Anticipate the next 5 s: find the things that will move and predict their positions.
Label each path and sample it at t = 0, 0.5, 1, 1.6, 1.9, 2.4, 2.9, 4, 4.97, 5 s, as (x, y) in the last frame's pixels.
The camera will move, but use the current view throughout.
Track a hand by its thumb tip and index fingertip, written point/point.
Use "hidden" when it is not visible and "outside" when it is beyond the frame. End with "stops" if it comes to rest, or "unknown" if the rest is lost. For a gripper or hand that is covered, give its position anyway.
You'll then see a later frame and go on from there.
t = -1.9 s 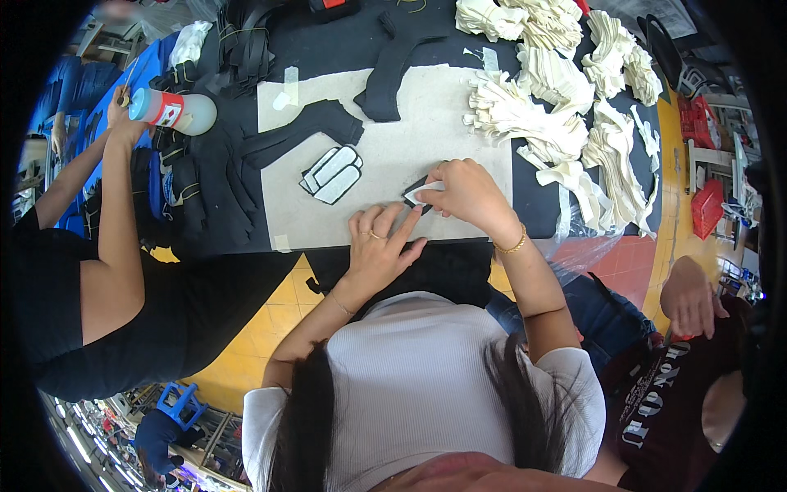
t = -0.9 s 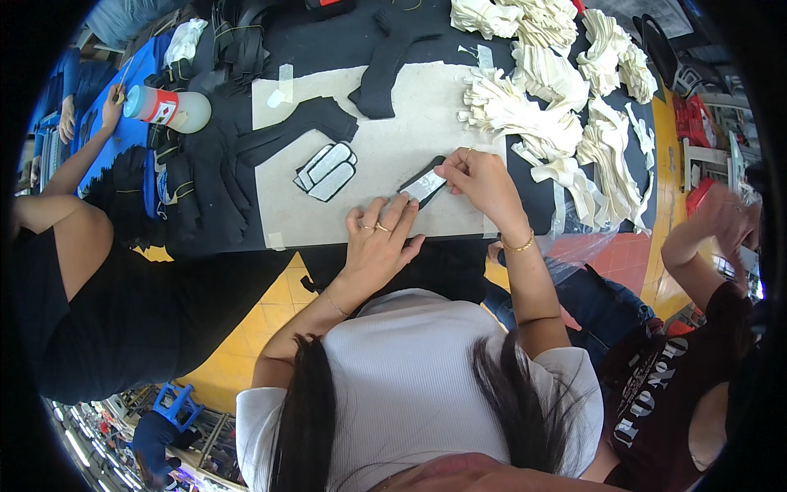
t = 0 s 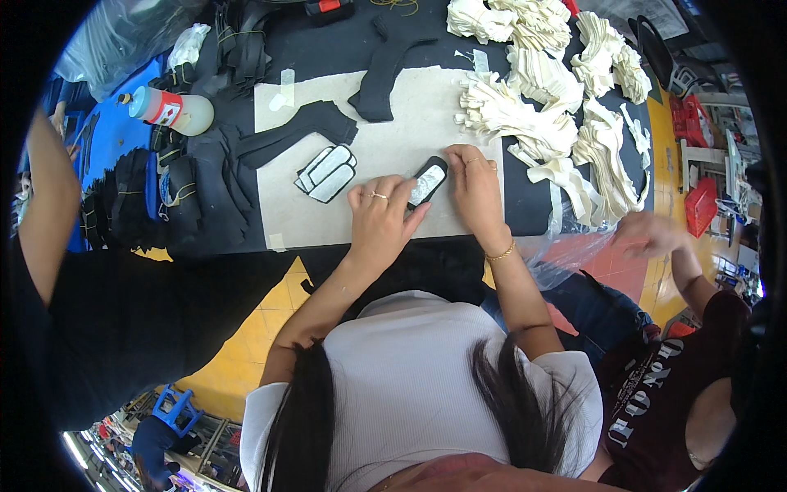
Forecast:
stack of black fabric tabs: (425, 180) (422, 181) (414, 189) (415, 188) (416, 189) (416, 192) (416, 190) (405, 195) stops
white adhesive strip: (425, 184) (427, 189) (332, 179) (325, 177) stops
black fabric tab: (427, 182) (427, 189) (332, 179) (325, 177) stops
bunch of white strips: hidden hidden hidden hidden hidden hidden (557, 84) (400, 235) (407, 253) (407, 253)
left hand: (422, 206)/(413, 184) (419, 202)/(408, 187) (344, 190)/(324, 166) (407, 214)/(394, 181) (408, 212)/(394, 179) (406, 211)/(398, 181) (409, 210)/(398, 178) (394, 234)/(410, 211) (408, 248)/(414, 231) (407, 248)/(413, 234)
right hand: (450, 158)/(447, 155) (453, 180)/(432, 167) (442, 188)/(427, 175) (489, 156)/(480, 141) (535, 85)/(537, 77) (536, 86)/(539, 76) (542, 81)/(551, 81) (403, 235)/(392, 202) (424, 247)/(428, 234) (424, 247)/(428, 236)

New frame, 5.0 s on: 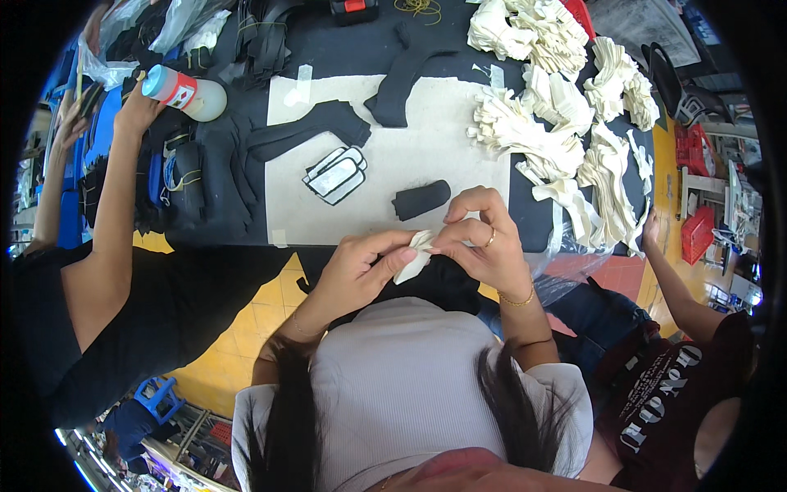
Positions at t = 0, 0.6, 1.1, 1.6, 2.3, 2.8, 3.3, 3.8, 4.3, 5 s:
bunch of white strips: (413, 256) (415, 242) (360, 209) (397, 260) (397, 254) (397, 240) (339, 189) (388, 149) (367, 175) (380, 240)
white strips on backing paper: hidden (425, 257) (436, 257) (440, 257) (432, 270) (428, 260) (450, 252) (479, 171) (485, 176) hidden
left hand: (413, 250)/(419, 237) (405, 223)/(405, 232) (343, 178)/(365, 180) (436, 277)/(437, 249) (425, 260)/(427, 257) (422, 240)/(422, 241) (349, 170)/(356, 175) (406, 143)/(399, 134) (387, 169)/(378, 156) (386, 230)/(389, 216)
right hand: (430, 251)/(436, 240) (432, 259)/(441, 256) (456, 270)/(465, 281) (451, 273)/(453, 266) (442, 267)/(440, 257) (436, 256)/(440, 252) (469, 250)/(481, 252) (496, 179)/(497, 168) (501, 177)/(504, 169) (428, 164)/(430, 160)

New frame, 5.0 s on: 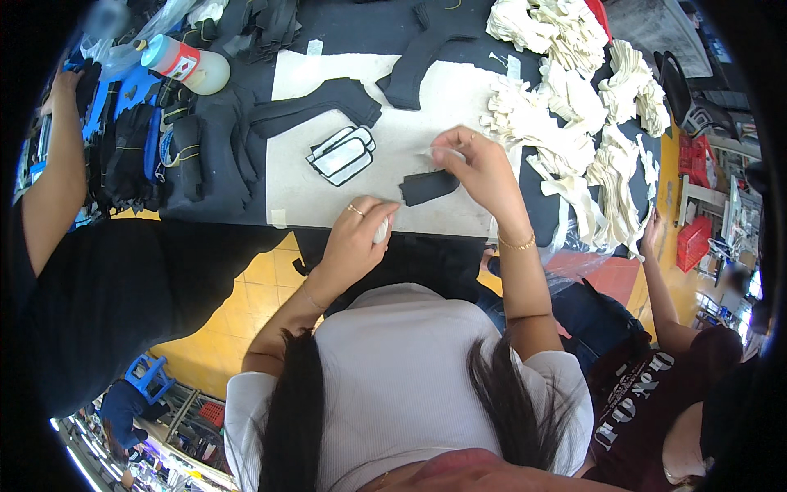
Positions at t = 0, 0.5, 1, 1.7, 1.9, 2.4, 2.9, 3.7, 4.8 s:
stack of black fabric tabs: (428, 187) (428, 187) (428, 187) (428, 187) (428, 187) (429, 178) (433, 177) (443, 180) (433, 183)
bunch of white strips: (382, 229) (391, 247) (391, 248) (399, 241) (401, 240) (405, 236) (409, 234) (416, 204) (310, 167)
white adhesive strip: (439, 154) (426, 191) (424, 191) (425, 189) (426, 188) (429, 187) (435, 185) (438, 185) (347, 153)
black fabric tab: (428, 187) (428, 187) (428, 187) (420, 187) (421, 187) (429, 185) (434, 184) (439, 184) (348, 153)
left hand: (389, 219)/(394, 204) (389, 242)/(406, 213) (390, 239)/(407, 209) (393, 233)/(411, 201) (393, 232)/(414, 201) (395, 231)/(417, 202) (400, 227)/(418, 202) (421, 203)/(421, 177) (333, 158)/(318, 136)
right hand: (437, 154)/(440, 149) (423, 183)/(430, 183) (422, 184)/(430, 184) (424, 182)/(430, 184) (423, 182)/(429, 181) (440, 181)/(448, 165) (429, 175)/(448, 155) (454, 201)/(452, 170) (469, 185)/(478, 155)

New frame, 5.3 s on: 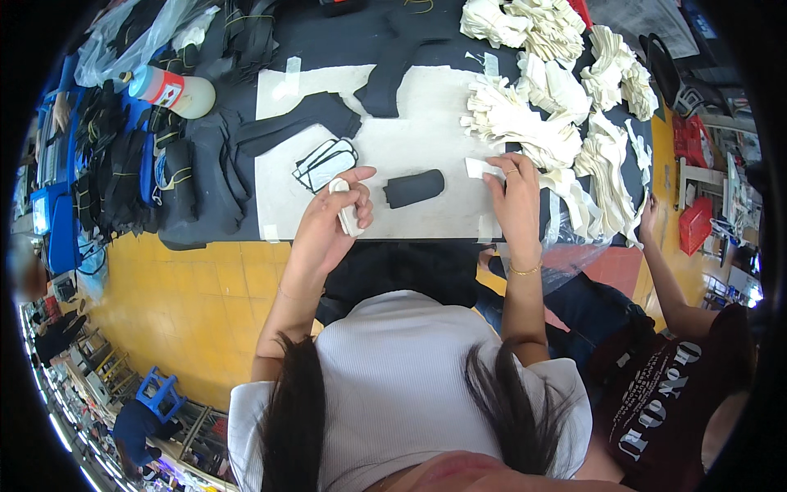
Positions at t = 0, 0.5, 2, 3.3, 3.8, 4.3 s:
bunch of white strips: (346, 207) (370, 206) (367, 211) (391, 242) (391, 244) (367, 219)
white adhesive strip: (483, 169) (469, 194) (421, 228) (431, 215) (427, 230) (420, 247)
left hand: (353, 184)/(371, 172) (402, 208)/(406, 199) (373, 200)/(401, 175) (415, 239)/(422, 206) (418, 241)/(423, 221) (395, 211)/(395, 215)
right hand: (488, 176)/(494, 159) (475, 195)/(471, 189) (450, 213)/(444, 207) (429, 221)/(436, 206) (430, 231)/(437, 219) (429, 252)/(435, 253)

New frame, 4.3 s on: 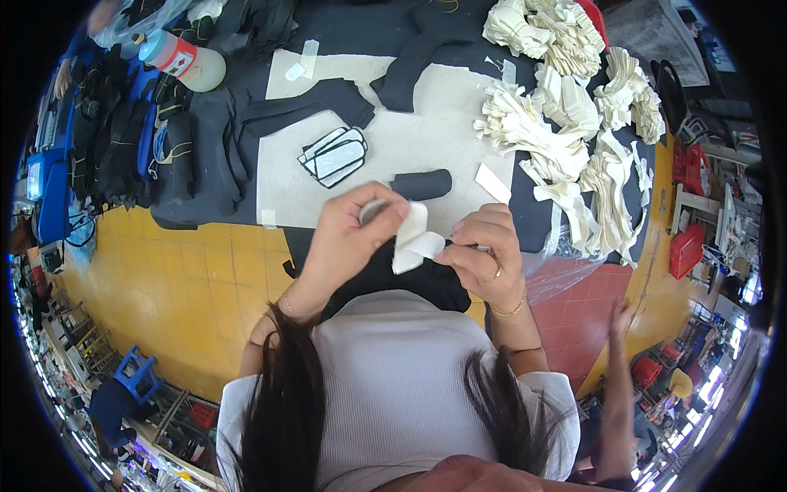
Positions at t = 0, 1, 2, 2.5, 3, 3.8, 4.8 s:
bunch of white strips: (373, 212) (345, 215) (389, 249) (400, 244) (403, 240) (400, 207) (403, 207)
white adhesive strip: (425, 246) (435, 194) (416, 190) (414, 190) (420, 189) stops
left hand: (403, 207)/(402, 211) (357, 196)/(356, 194) (392, 237)/(399, 215) (398, 233)/(410, 203) (400, 228)/(412, 202) (403, 207)/(406, 180) (414, 207)/(411, 182)
right hand: (433, 252)/(441, 253) (456, 194)/(463, 189) (432, 181)/(438, 181) (429, 184)/(436, 182) (436, 186)/(449, 166) (442, 193)/(444, 171) (436, 191)/(448, 184)

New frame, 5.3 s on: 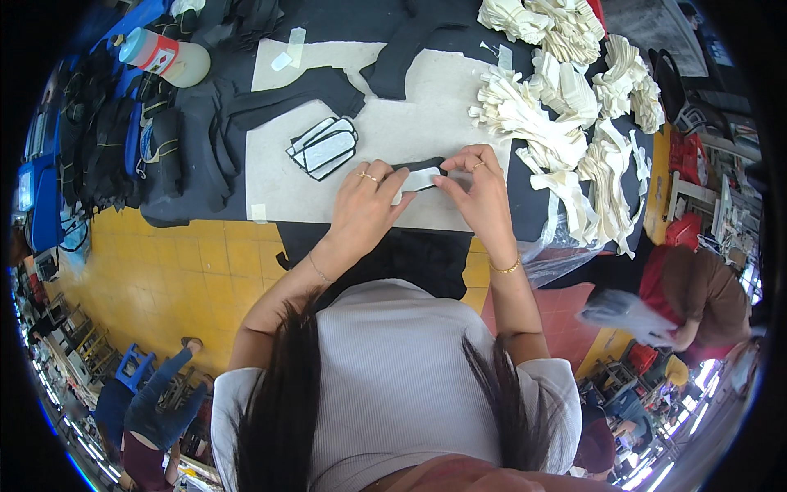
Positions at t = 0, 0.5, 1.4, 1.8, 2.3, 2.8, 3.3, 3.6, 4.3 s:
bunch of white strips: (397, 197) (397, 198) (399, 201) (397, 197) (329, 181) (375, 210) (364, 211) (374, 234) (383, 240)
white adhesive strip: (419, 180) (419, 180) (423, 183) (413, 187) (363, 159) (333, 166) stops
black fabric tab: (419, 175) (419, 174) (423, 181) (413, 187) (363, 159) (333, 166) stops
white adhesive strip: hidden hidden (423, 213) (445, 181) (445, 156) (416, 206) (416, 202) (423, 204) (427, 210)
left hand: (408, 196)/(405, 172) (407, 196)/(405, 172) (402, 203)/(406, 175) (407, 198)/(403, 178) (361, 177)/(348, 155) (404, 208)/(404, 189) (400, 204)/(402, 193) (402, 209)/(408, 199) (406, 218)/(415, 206)
right hand: (436, 182)/(447, 170) (435, 180)/(445, 170) (438, 222)/(441, 220) (467, 188)/(483, 189) (465, 165)/(470, 168) (422, 207)/(433, 203) (430, 207)/(444, 195) (429, 217)/(443, 212) (425, 214)/(435, 218)

